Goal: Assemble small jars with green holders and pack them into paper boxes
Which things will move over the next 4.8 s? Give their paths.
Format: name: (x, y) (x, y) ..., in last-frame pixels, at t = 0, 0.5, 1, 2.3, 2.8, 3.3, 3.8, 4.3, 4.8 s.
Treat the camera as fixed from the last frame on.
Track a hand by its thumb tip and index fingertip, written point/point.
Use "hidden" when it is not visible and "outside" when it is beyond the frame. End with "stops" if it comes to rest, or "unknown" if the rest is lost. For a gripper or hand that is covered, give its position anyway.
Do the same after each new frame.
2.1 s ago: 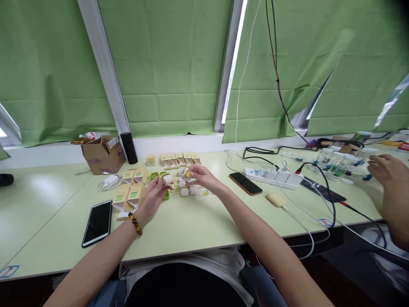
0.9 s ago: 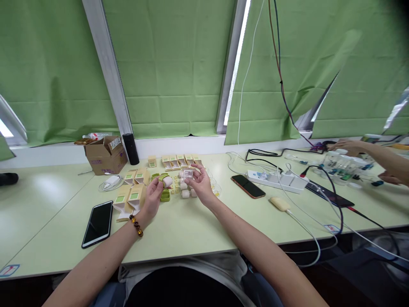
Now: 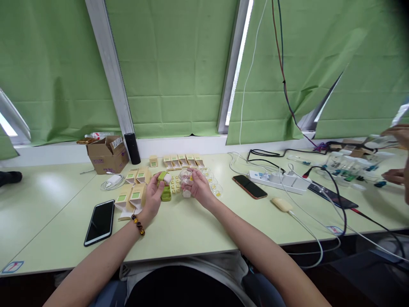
green holder with white insert: (164, 178) (170, 180) (174, 183) (176, 183) (176, 180) (175, 181) (175, 182) (174, 185) (176, 182)
small clear jar: (186, 179) (184, 189) (182, 188) (180, 184) (178, 183) stops
left hand: (163, 180)/(162, 173) (171, 185)/(170, 174) (175, 189)/(174, 176) (176, 189)/(174, 178) (174, 187)/(171, 176) (173, 188)/(172, 177) (171, 189)/(172, 177) (175, 190)/(174, 178) (174, 189)/(170, 177)
right hand: (191, 173)/(188, 171) (184, 178)/(181, 183) (182, 180)/(181, 184) (178, 187)/(180, 176) (179, 187)/(179, 175) (179, 188)/(179, 176) (175, 193)/(178, 176) (178, 188)/(177, 174) (183, 187)/(179, 177)

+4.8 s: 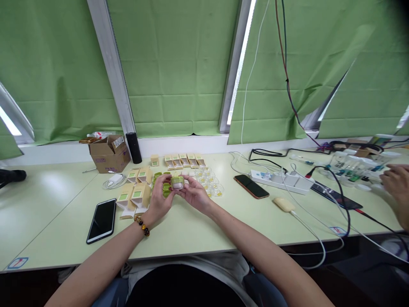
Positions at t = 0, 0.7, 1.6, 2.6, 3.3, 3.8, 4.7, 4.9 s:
green holder with white insert: (177, 181) (176, 185) (186, 203) stops
small clear jar: (178, 185) (178, 186) (185, 209) stops
tan paper box with green label: (169, 161) (169, 161) (169, 161) (167, 160) (179, 155) (192, 166) (182, 173) (179, 189)
left hand: (175, 189)/(171, 176) (175, 190)/(178, 180) (147, 160)/(152, 163) (172, 165)/(171, 162) (174, 186)/(183, 176) (178, 190)/(182, 181) (178, 185)/(173, 168) (174, 186)/(173, 177)
right hand: (184, 186)/(180, 177) (176, 192)/(178, 176) (196, 202)/(179, 206) (194, 183)/(182, 179) (196, 166)/(195, 163) (194, 170)/(199, 161) (183, 184)/(184, 170) (186, 188)/(183, 176)

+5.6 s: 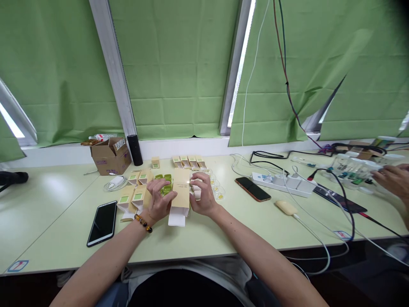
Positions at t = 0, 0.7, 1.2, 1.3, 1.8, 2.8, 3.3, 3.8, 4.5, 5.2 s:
tan paper box with green label: (180, 198) (172, 172) (177, 182) (177, 182) (180, 182) (182, 180) (180, 179) stops
left hand: (172, 194)/(176, 194) (172, 181)/(172, 171) (173, 180)/(172, 173) (173, 181)/(174, 174) (178, 187)/(176, 175) (178, 193)/(178, 172) unknown
right hand: (188, 193)/(190, 183) (186, 188)/(186, 173) (186, 188)/(181, 177) (186, 187)/(181, 176) (184, 187)/(182, 175) (185, 183)/(185, 174) (184, 185)/(183, 175) (183, 189)/(181, 178) stops

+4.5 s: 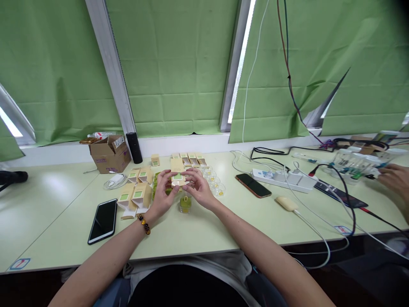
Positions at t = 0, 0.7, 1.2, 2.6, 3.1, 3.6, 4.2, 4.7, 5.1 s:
green holder with white insert: (185, 202) (185, 202) (185, 202) (185, 202) (185, 202) (186, 196) (195, 171) (197, 170) (199, 168)
small clear jar: (185, 209) (185, 209) (185, 209) (185, 209) (185, 209) (186, 204) (194, 176) (194, 174) (195, 171)
tan paper box with green label: (178, 177) (179, 178) (178, 178) (175, 176) (167, 176) (174, 184) (178, 198) (185, 206) (185, 205)
left hand: (179, 185)/(178, 174) (180, 188)/(179, 177) (177, 185)/(178, 178) (175, 181)/(166, 169) (166, 176)/(155, 164) (170, 181)/(167, 164) (174, 196)/(179, 176) (177, 192)/(179, 191) (182, 197)/(186, 199)
right hand: (182, 186)/(181, 175) (183, 185)/(181, 177) (182, 185)/(180, 177) (181, 192)/(173, 186) (182, 196)/(182, 186) (187, 207)/(185, 194) (196, 170)/(193, 170) (198, 172)/(197, 164) (200, 172)/(199, 163)

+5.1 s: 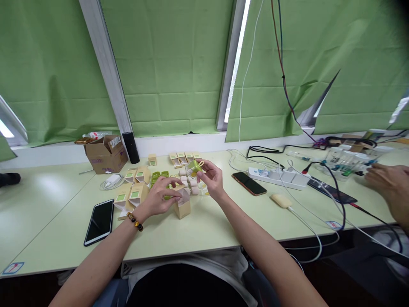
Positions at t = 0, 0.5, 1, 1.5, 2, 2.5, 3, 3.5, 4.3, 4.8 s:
green holder with white insert: (196, 167) (183, 181) (181, 187) (182, 192) (180, 196) (179, 199) (177, 196) (178, 198) hidden hidden
small clear jar: (192, 171) (179, 185) (179, 192) (181, 197) hidden hidden hidden hidden hidden hidden
left hand: (180, 197)/(183, 199) (179, 191)/(183, 193) (170, 196)/(182, 180) (170, 197)/(184, 179) (169, 196)/(182, 177) (168, 196)/(182, 177) (168, 193)/(180, 175) (176, 193)/(182, 178) (177, 194)/(177, 193) (175, 195)/(178, 194)
right hand: (197, 172)/(196, 162) (184, 188)/(182, 177) (183, 194)/(181, 186) (186, 198)/(183, 191) (182, 192)/(182, 194) (182, 193)/(181, 196) (181, 190)/(182, 180) (180, 193)/(180, 183) (184, 196)/(181, 190) (181, 197)/(182, 194)

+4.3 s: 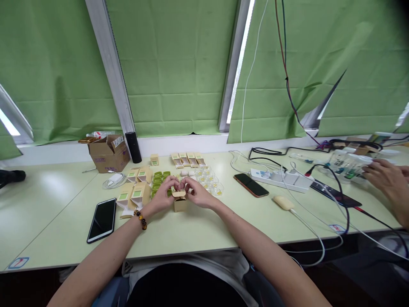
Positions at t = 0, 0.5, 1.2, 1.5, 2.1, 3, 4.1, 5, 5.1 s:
tan paper box with green label: (180, 202) (180, 202) (180, 203) (181, 202) (180, 201) (177, 202) (178, 201) (153, 160) (153, 161)
left hand: (179, 194)/(179, 193) (176, 195)/(179, 193) (178, 195)/(178, 196) (177, 195)/(179, 194) (171, 188)/(172, 182) (169, 187)/(173, 182) (180, 205)/(184, 192) (158, 163)/(159, 155) (159, 164)/(159, 156)
right hand: (185, 196)/(182, 191) (183, 197)/(184, 194) (185, 200)/(184, 199) (186, 194)/(185, 191) (189, 200)/(191, 191) (189, 203)/(191, 194) (193, 185)/(188, 185) (188, 184)/(184, 180) (187, 185)/(184, 180)

